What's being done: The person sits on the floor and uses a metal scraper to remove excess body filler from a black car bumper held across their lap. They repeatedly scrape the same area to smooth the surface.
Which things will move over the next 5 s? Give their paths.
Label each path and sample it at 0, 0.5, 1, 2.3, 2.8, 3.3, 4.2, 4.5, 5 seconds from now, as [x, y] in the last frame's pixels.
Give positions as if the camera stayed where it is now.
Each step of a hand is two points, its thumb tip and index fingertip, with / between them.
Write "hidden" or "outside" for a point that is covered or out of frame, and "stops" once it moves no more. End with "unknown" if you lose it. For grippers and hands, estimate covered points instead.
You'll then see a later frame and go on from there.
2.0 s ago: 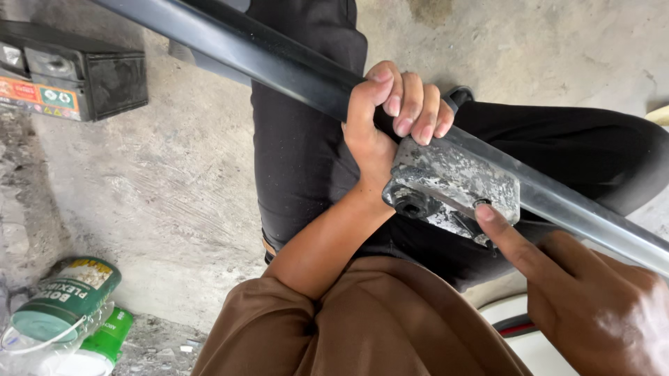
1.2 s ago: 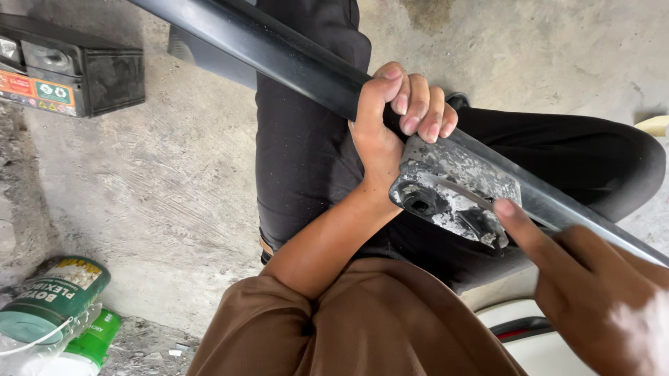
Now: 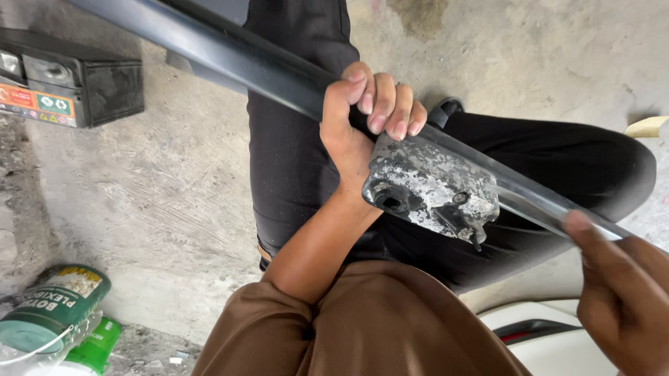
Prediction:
long black bumper rail with filler-crusted bracket: [435, 159] [417, 146] [428, 160] [432, 165] [432, 164] [432, 163] [433, 162] stops
curved metal scraper with brownish handle: [549, 219] [638, 148] [555, 229] [475, 188] [484, 192] [465, 182] [458, 187] stops
left hand: [363, 78]/[365, 111] [340, 80]/[383, 110] [361, 84]/[393, 137] [373, 94]/[403, 143] [376, 95]/[405, 142] [380, 98]/[408, 143] [385, 93]/[412, 141] stops
right hand: [591, 253]/[576, 211] [640, 191]/[625, 178] [596, 234]/[586, 209] [567, 216]/[507, 193] [570, 215]/[501, 183] [570, 225]/[500, 189] [555, 244]/[491, 203] [550, 242]/[485, 203] [549, 241]/[485, 206]

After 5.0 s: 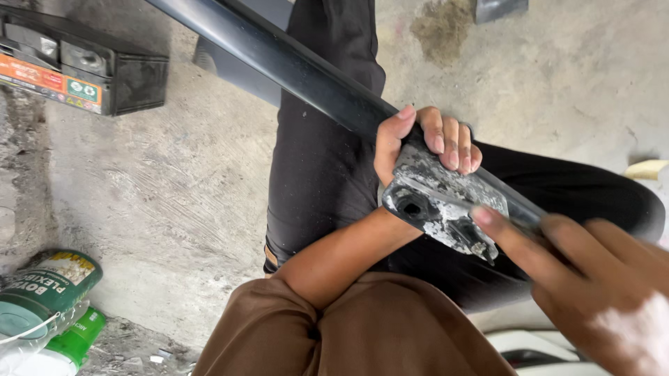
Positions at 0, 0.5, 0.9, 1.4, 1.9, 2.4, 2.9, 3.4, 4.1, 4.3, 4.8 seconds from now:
long black bumper rail with filler-crusted bracket: [450, 180] [450, 183] [447, 185] [448, 184] [445, 186] [441, 184] [440, 184] [436, 185] [436, 182] [434, 181] [428, 173]
curved metal scraper with brownish handle: [463, 205] [472, 215] [454, 206] [474, 218] [472, 222] [453, 208] [464, 217] [470, 223] [456, 220] [463, 226] [473, 191]
left hand: [407, 111]/[429, 158] [409, 112]/[432, 160] [407, 113]/[429, 161] [405, 107]/[429, 158] [404, 112]/[428, 161] [401, 110]/[424, 157] [398, 111]/[421, 159] [394, 111]/[420, 158] [393, 110]/[418, 160] [392, 109]/[418, 156] [383, 105]/[409, 143]
right hand: [551, 269]/[492, 228] [563, 263]/[500, 228] [547, 269]/[493, 232] [546, 285]/[500, 238] [539, 281]/[503, 247] [536, 270]/[491, 232] [541, 282]/[494, 245] [536, 281]/[509, 258] [520, 280]/[482, 240] [532, 280]/[489, 241] [560, 292]/[537, 239]

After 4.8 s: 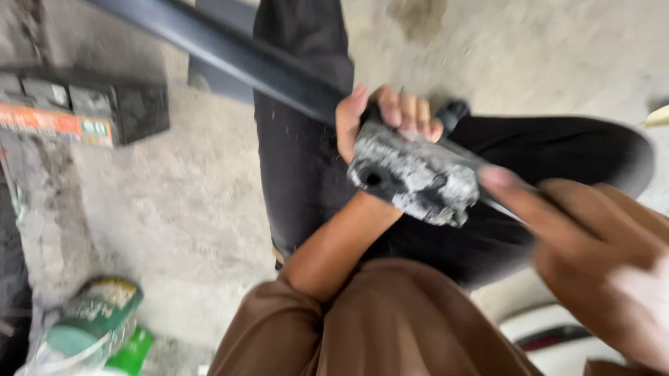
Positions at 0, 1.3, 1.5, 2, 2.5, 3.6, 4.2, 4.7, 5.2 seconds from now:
long black bumper rail with filler-crusted bracket: [416, 153] [396, 129] [396, 152] [404, 134] [362, 129] [394, 141] [383, 143] [399, 150] [413, 154]
curved metal scraper with brownish handle: [468, 164] [613, 137] [605, 132] [581, 200] [554, 214] [573, 208] [574, 204] [567, 198] [549, 254]
left hand: [361, 93]/[392, 126] [339, 86]/[359, 109] [338, 108]/[350, 136] [343, 88]/[359, 109] [292, 91]/[327, 105] [342, 91]/[349, 114] [364, 263]/[299, 160] [396, 208]/[410, 123] [368, 166]/[380, 151]
right hand: [572, 253]/[539, 202] [623, 145]/[626, 151] [607, 140]/[615, 143] [545, 191]/[599, 168] [540, 194]/[578, 165] [540, 189]/[575, 162] [544, 184]/[567, 151] [539, 180]/[563, 151] [594, 262]/[575, 228]

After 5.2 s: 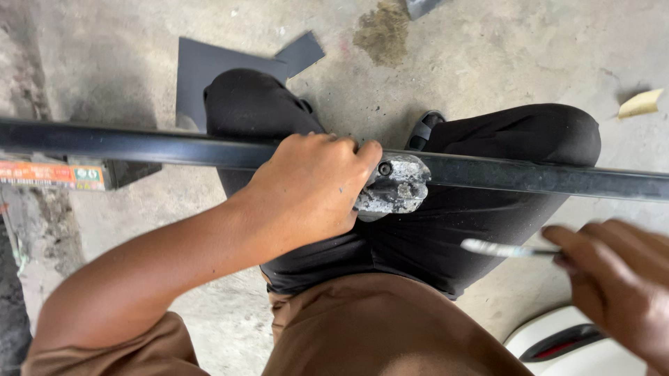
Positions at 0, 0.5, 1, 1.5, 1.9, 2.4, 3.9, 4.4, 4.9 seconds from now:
long black bumper rail with filler-crusted bracket: [385, 168] [392, 175] [397, 177] [390, 175] [394, 176] [387, 172] [390, 164] [372, 168] [365, 173]
curved metal scraper with brownish handle: [535, 252] [464, 254] [457, 250] [446, 243] [454, 243] [451, 233] [500, 238] [438, 232] [520, 190]
left hand: [344, 184]/[353, 168] [345, 199]/[365, 158] [350, 203]/[368, 159] [338, 205]/[360, 162] [341, 204]/[361, 169] [341, 195]/[352, 172] [333, 181]/[349, 158] [320, 192]/[345, 155] [320, 190]/[353, 156]
right hand: [580, 255]/[556, 223] [543, 298]/[487, 256] [562, 301]/[483, 252] [559, 293]/[478, 243] [527, 299]/[474, 248] [526, 285]/[472, 243] [503, 245]/[500, 233] [444, 246]/[433, 233] [509, 220]/[548, 190]

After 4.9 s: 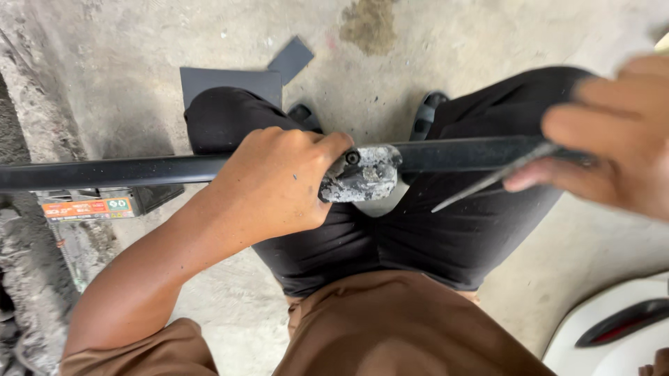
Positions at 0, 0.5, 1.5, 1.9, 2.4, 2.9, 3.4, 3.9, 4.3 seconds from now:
long black bumper rail with filler-crusted bracket: [358, 164] [371, 163] [365, 162] [354, 154] [351, 158] [364, 153] [372, 143] [391, 140] [397, 139]
curved metal scraper with brownish handle: [531, 157] [498, 113] [462, 104] [447, 99] [452, 104] [467, 95] [466, 105] [485, 96] [520, 134]
left hand: [314, 187]/[343, 148] [319, 191]/[349, 148] [315, 190]/[336, 156] [320, 177]/[338, 145] [306, 184]/[335, 148] [320, 176]/[343, 145] [324, 160]/[340, 147] [361, 149]/[366, 129] [386, 154]/[376, 121]
right hand: [523, 191]/[562, 151] [489, 145]/[551, 85] [452, 130]/[489, 103] [424, 119]/[467, 86] [443, 127]/[486, 102] [461, 109]/[515, 78] [482, 103]/[515, 75] [518, 77]/[565, 82] [521, 132]/[549, 125]

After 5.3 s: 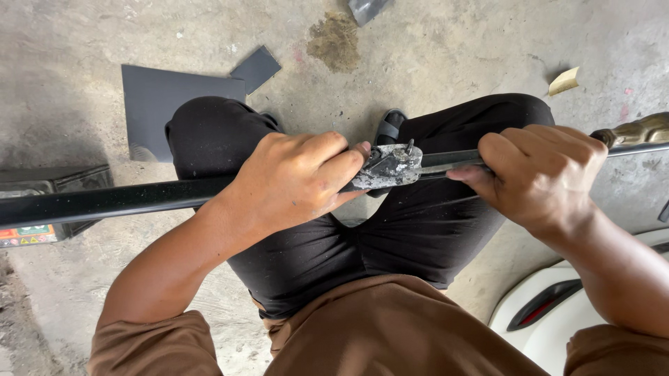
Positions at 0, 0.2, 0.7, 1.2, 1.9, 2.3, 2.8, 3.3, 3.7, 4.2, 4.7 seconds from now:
long black bumper rail with filler-crusted bracket: [383, 171] [382, 168] [385, 163] [379, 164] [382, 166] [381, 168] [381, 160] [384, 159] [388, 160] [391, 158] [377, 162]
curved metal scraper with brownish handle: [470, 162] [491, 120] [470, 152] [468, 146] [450, 156] [469, 121] [450, 150] [457, 143] [463, 150] [467, 142] [470, 119]
left hand: [361, 186]/[358, 153] [366, 176]/[351, 155] [366, 179]/[355, 146] [367, 174]/[345, 146] [367, 179]/[347, 151] [370, 177]/[352, 149] [372, 173]/[345, 148] [378, 169]/[347, 149] [381, 171]/[350, 149] [383, 171]/[354, 144] [363, 174]/[344, 150]
right hand: [452, 179]/[508, 178] [476, 123]/[525, 144] [456, 171]/[512, 165] [473, 154]/[485, 146] [468, 146]/[464, 157] [501, 126]/[489, 132] [493, 139]/[476, 143] [500, 136]/[475, 134] [499, 143]/[479, 139] [514, 137]/[495, 136] [496, 139]/[475, 128]

